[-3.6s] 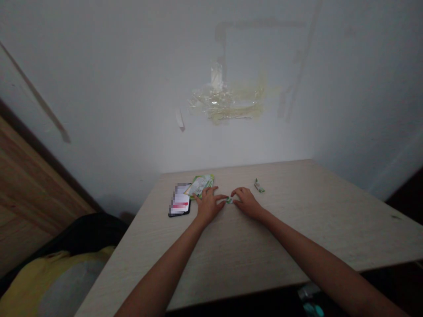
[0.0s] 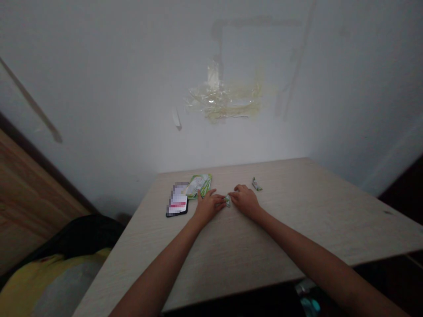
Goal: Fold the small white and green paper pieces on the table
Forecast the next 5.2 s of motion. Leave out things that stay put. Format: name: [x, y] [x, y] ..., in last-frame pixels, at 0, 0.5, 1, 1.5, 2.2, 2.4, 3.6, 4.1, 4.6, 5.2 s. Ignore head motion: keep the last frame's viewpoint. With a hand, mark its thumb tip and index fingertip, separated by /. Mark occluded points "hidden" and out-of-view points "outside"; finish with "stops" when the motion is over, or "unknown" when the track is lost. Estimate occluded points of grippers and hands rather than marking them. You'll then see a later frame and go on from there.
right hand: [231, 197]/[229, 195] [233, 200]/[228, 200] [232, 202]/[228, 202] [233, 204]/[228, 204] [233, 206]/[229, 206] [234, 206]/[229, 207] [233, 204]/[228, 204] [233, 202]/[228, 201] [230, 198]/[228, 198] [231, 200]/[229, 202]

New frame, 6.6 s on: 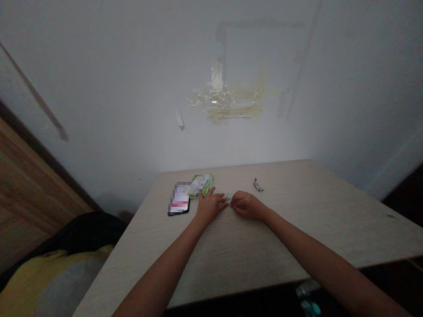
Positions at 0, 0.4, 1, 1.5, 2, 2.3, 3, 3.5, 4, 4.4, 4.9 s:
right hand: [234, 208]/[231, 210] [234, 201]/[229, 192] [234, 202]/[232, 197] [234, 201]/[232, 199] [233, 198]/[233, 196] [231, 198]/[231, 193] [230, 200]/[229, 195] [231, 199]/[229, 196] [232, 200]/[229, 198] [233, 201]/[229, 202] [235, 203]/[228, 206]

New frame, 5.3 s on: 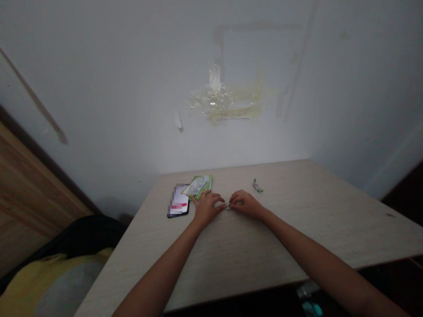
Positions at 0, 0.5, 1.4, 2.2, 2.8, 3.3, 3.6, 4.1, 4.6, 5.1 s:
right hand: [230, 207]/[231, 209] [230, 208]/[230, 209] [231, 206]/[229, 206] [232, 202]/[228, 199] [233, 202]/[230, 203] [235, 203]/[230, 202] [234, 204]/[230, 205] stops

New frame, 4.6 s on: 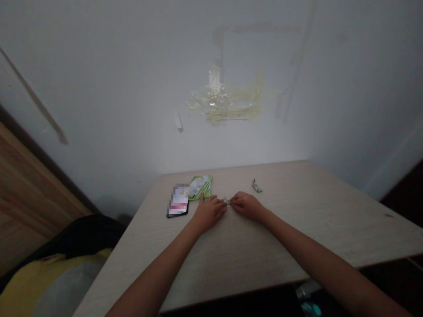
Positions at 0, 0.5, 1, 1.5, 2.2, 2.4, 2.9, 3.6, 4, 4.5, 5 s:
left hand: [225, 210]/[228, 205] [225, 210]/[228, 206] [225, 209]/[228, 207] [225, 210]/[228, 207] [225, 209]/[228, 207] [226, 209]/[229, 207] [225, 209]/[229, 206] [225, 202]/[225, 200] stops
right hand: [232, 205]/[228, 206] [232, 206]/[228, 206] [232, 206]/[229, 206] [230, 205]/[229, 206] [230, 204]/[228, 204] [231, 203]/[228, 198] stops

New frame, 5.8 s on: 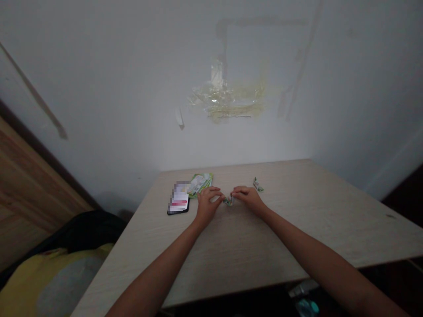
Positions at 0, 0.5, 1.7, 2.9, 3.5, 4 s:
left hand: [223, 196]/[224, 196] [220, 193]/[221, 193] [218, 193]/[218, 193] [222, 205]/[223, 204] [222, 203]/[221, 204] [221, 200]/[221, 204]

